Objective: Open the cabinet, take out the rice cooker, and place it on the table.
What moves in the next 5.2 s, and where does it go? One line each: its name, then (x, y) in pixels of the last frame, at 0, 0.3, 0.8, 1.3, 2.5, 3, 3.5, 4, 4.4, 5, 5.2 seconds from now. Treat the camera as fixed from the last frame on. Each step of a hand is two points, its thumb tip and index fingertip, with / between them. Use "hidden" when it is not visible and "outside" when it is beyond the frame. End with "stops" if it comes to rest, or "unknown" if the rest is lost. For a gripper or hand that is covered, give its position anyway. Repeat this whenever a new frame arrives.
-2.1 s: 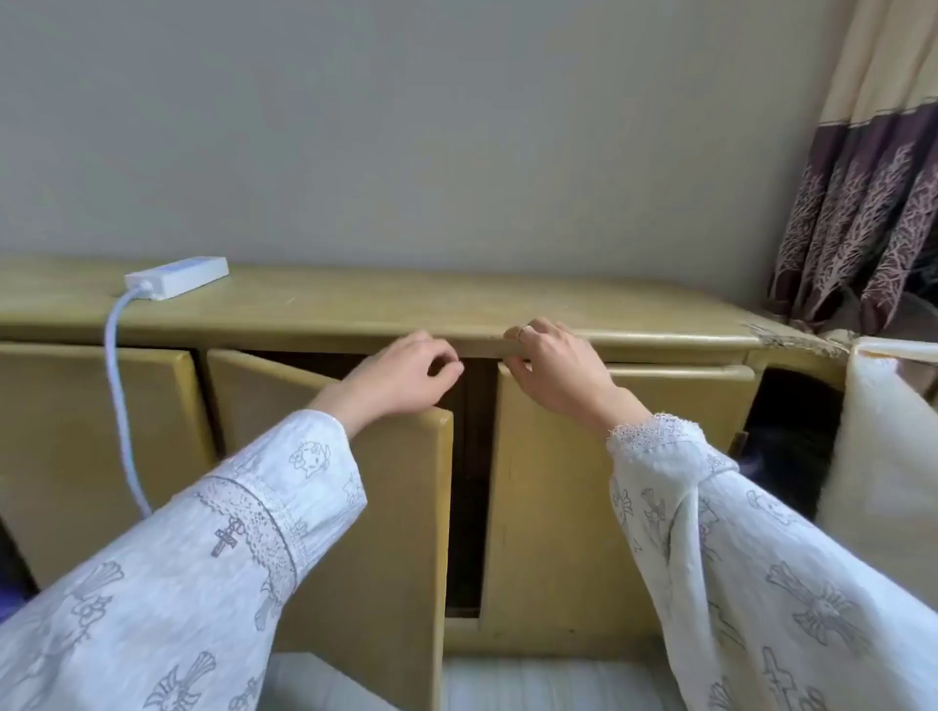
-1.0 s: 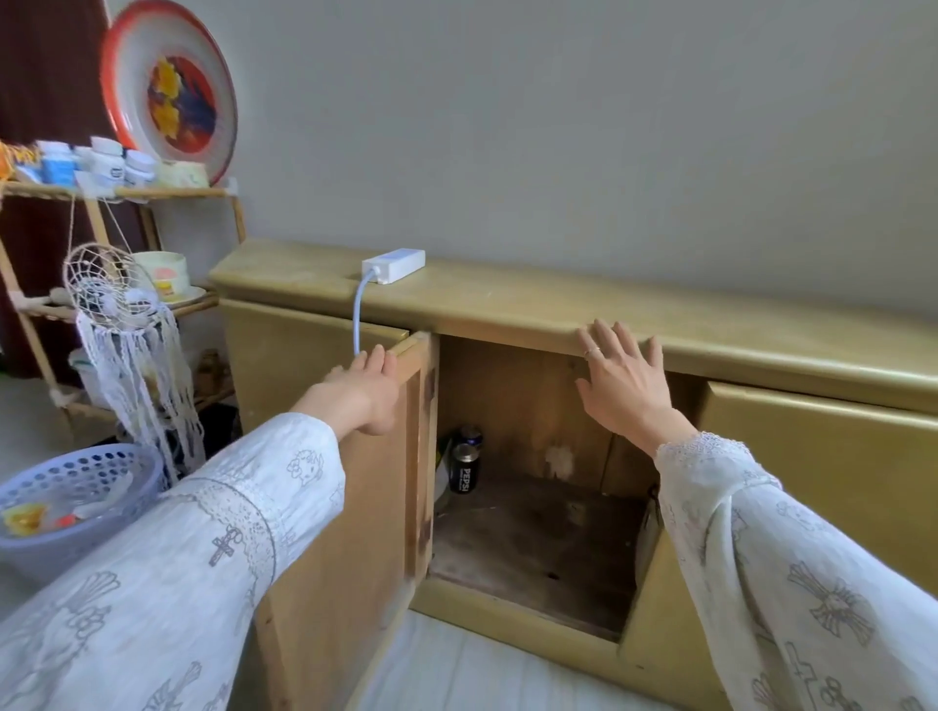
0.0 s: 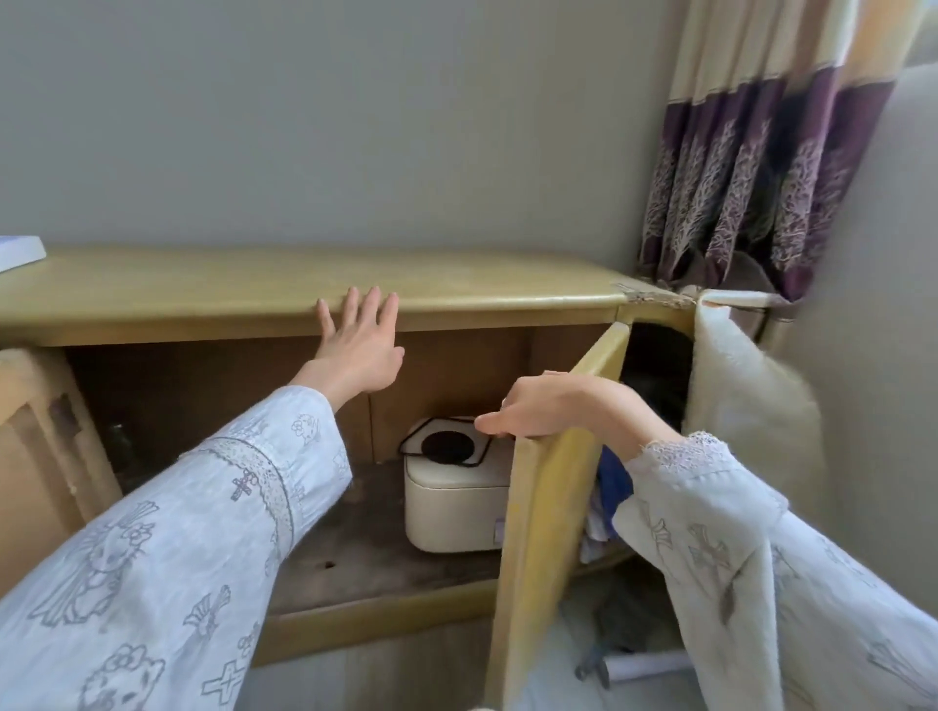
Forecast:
yellow wooden cabinet door: (550, 513) (651, 540) (655, 565) (710, 519) stops
white rice cooker: (457, 491) (457, 491) (457, 491) (457, 491) (443, 523) (441, 518) (421, 538) (408, 385) (375, 117) (192, 123) (180, 138)
black power cord: (472, 463) (472, 463) (472, 463) (472, 463) (467, 529) (460, 529) (453, 560) (462, 390) (438, 85) (219, 104) (204, 119)
left hand: (397, 342)/(389, 289) (447, 348)/(436, 291) (452, 365)/(457, 307) (404, 468)/(403, 437) (391, 504)/(378, 485) (400, 494)/(400, 496) (367, 512)/(352, 513) (301, 338)/(294, 373) (239, 54)/(260, 120) (85, 55)/(112, 127) (85, 92)/(109, 142)
right hand: (473, 417)/(499, 427) (677, 420)/(649, 381) (640, 424)/(638, 368) (523, 461)/(542, 446) (514, 490)/(524, 506) (495, 492)/(504, 515) (490, 510)/(490, 545) (525, 323)/(518, 371) (505, 60)/(498, 107) (290, 92)/(295, 126) (267, 100)/(274, 136)

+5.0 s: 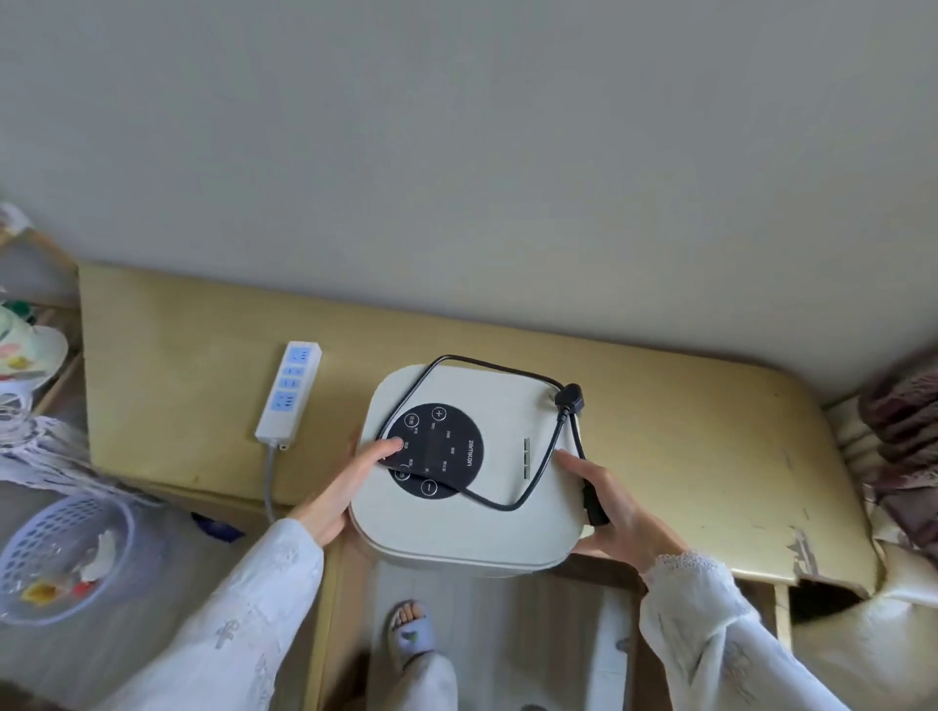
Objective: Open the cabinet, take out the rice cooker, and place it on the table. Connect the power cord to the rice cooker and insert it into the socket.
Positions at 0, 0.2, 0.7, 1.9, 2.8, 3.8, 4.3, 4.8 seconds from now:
white rice cooker: (469, 469) (451, 436) (467, 379) (485, 361) (487, 351) (465, 321) (456, 317) (462, 300)
black power cord: (498, 506) (478, 466) (493, 402) (496, 317) (486, 297) (453, 249) (437, 232) (439, 216)
left hand: (406, 445)/(410, 452) (390, 411)/(400, 428) (404, 355)/(389, 358) (402, 296)/(411, 291) (395, 300)/(399, 298) (435, 264)/(417, 272) (423, 246)/(397, 277) (393, 237)/(381, 258)
right hand: (553, 471)/(547, 471) (526, 418)/(522, 431) (534, 342)/(531, 361) (572, 304)/(566, 302) (565, 267)/(565, 276) (504, 218)/(502, 222) (480, 228)/(485, 229) (504, 220)/(500, 219)

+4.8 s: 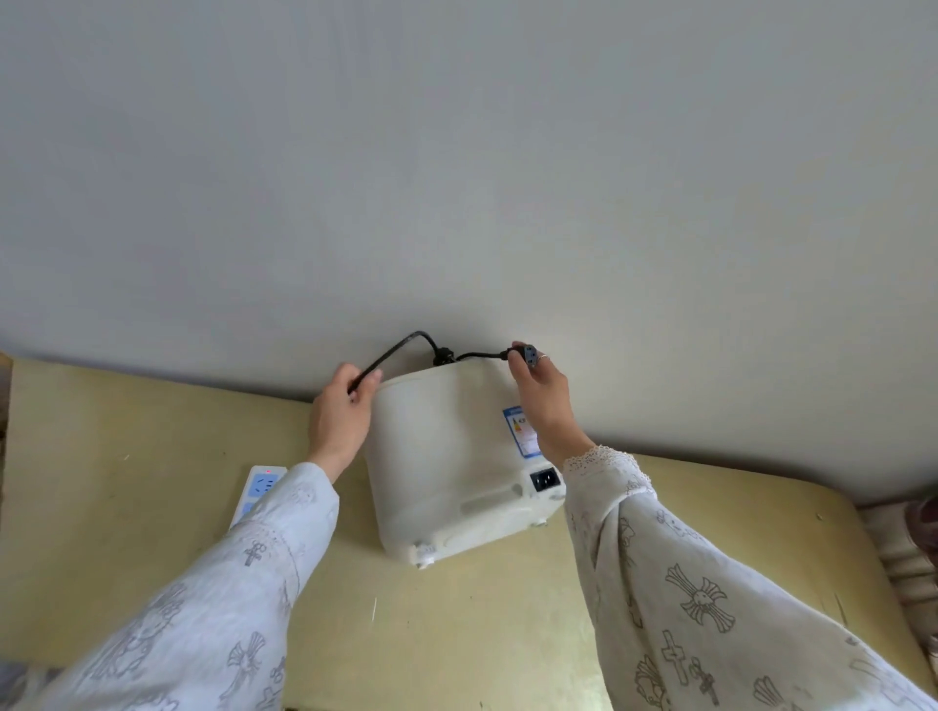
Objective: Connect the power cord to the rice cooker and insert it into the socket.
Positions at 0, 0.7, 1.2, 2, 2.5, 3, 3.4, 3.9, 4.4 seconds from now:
white rice cooker: (460, 459) (470, 475) (470, 475) (470, 475) (467, 466) (463, 464) (459, 467) (465, 474) (469, 475)
black power cord: (432, 344) (455, 485) (536, 644) outside (542, 580) (508, 563) (516, 574) (589, 583) (808, 414)
left hand: (376, 371)/(361, 398) (343, 375)/(348, 393) (409, 528)/(414, 486) (590, 468)/(595, 449) (480, 465)/(474, 420) (476, 470)/(475, 427) (468, 472)/(474, 435) (463, 473)/(472, 436) (453, 486)/(475, 445)
right hand: (511, 355)/(506, 351) (654, 314)/(641, 331) (623, 411)/(592, 417) (598, 471)/(598, 460) (589, 464)/(581, 457) (617, 478)/(583, 470) (558, 475)/(560, 445) (660, 424)/(655, 435) (616, 467)/(615, 460)

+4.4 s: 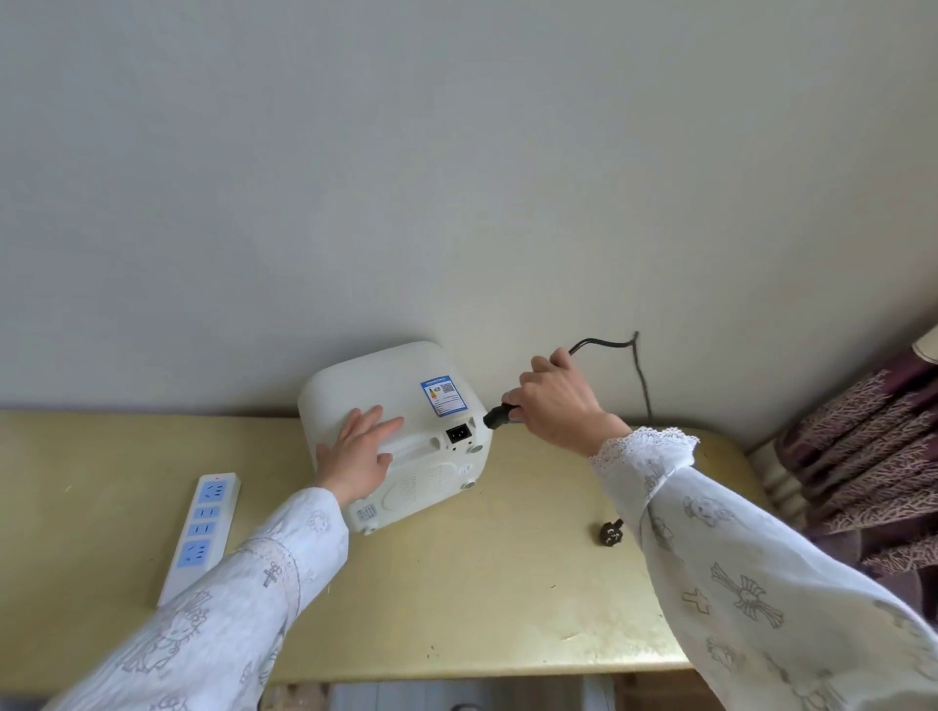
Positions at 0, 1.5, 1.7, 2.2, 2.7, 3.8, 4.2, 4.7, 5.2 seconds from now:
white rice cooker: (394, 434) (387, 427) (388, 427) (386, 429) (394, 426) (439, 496) (459, 512) (489, 513) (454, 508)
black power cord: (633, 343) (500, 338) (506, 343) (504, 338) (624, 402) stops
left hand: (384, 449)/(400, 414) (388, 444)/(404, 416) (390, 443)/(405, 416) (386, 444)/(397, 415) (340, 404)/(325, 381) (435, 451)/(434, 418) (529, 511)/(528, 456) (520, 503)/(530, 475) (413, 471)/(386, 473)
right hand: (505, 403)/(507, 402) (464, 412)/(457, 416) (468, 410)/(459, 412) (462, 409)/(452, 398) (440, 401)/(450, 431) (522, 476)/(517, 488) (544, 480)/(542, 494) (572, 477)/(552, 491) (525, 472)/(515, 476)

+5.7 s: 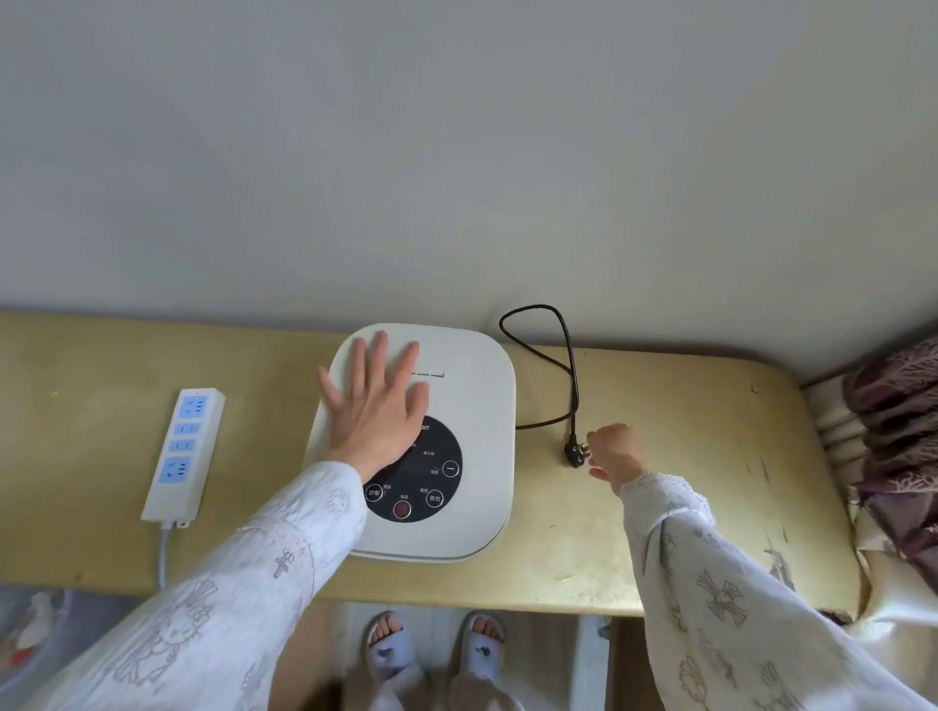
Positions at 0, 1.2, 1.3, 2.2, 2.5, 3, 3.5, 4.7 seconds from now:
black power cord: (550, 309) (465, 334) (431, 324) (262, 289) (331, 294) (316, 340) (287, 373) (312, 344)
left hand: (416, 382)/(412, 340) (335, 320)/(337, 279) (297, 293)/(287, 241) (235, 277)/(247, 266) (181, 287)/(223, 293) (166, 357)/(176, 344) (150, 392)/(164, 368) (188, 387)/(183, 395)
right hand: (595, 441)/(589, 443) (433, 216)/(433, 171) (358, 228)/(351, 180) (277, 298)/(278, 253) (378, 320)/(400, 296) (347, 341)/(397, 331) (288, 364)/(326, 350) (277, 349)/(297, 371)

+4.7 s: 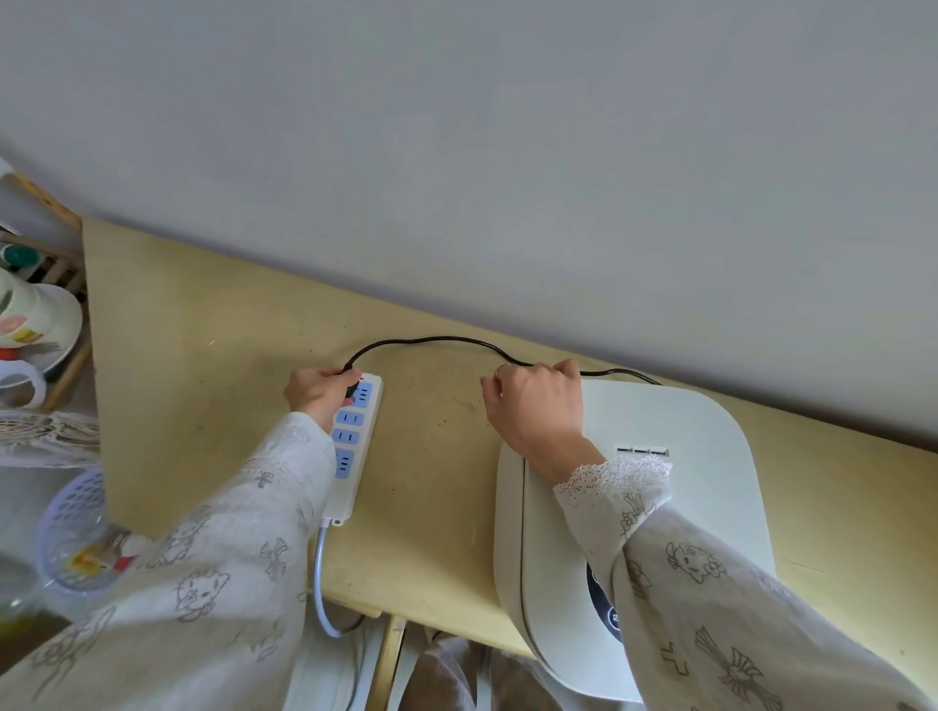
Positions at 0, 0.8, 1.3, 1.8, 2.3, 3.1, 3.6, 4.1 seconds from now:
white rice cooker: (630, 528) (630, 528) (630, 528) (614, 520) (595, 475) (613, 464) stops
black power cord: (476, 342) (485, 357) (476, 407) (483, 481) (463, 520) (468, 351) (467, 375) (440, 323)
left hand: (358, 373)/(348, 378) (358, 367)/(354, 375) (366, 389)/(393, 405) (502, 477)/(530, 455) (485, 512)/(472, 518) (335, 357)/(330, 353) (309, 272)/(336, 278) (333, 390)/(348, 365)
right hand: (493, 369)/(505, 396) (509, 382)/(552, 365) (519, 385)/(555, 364) (663, 404)/(728, 429) (553, 347)/(601, 320) (476, 387)/(493, 398) (484, 395)/(501, 410) (481, 388)/(499, 403)

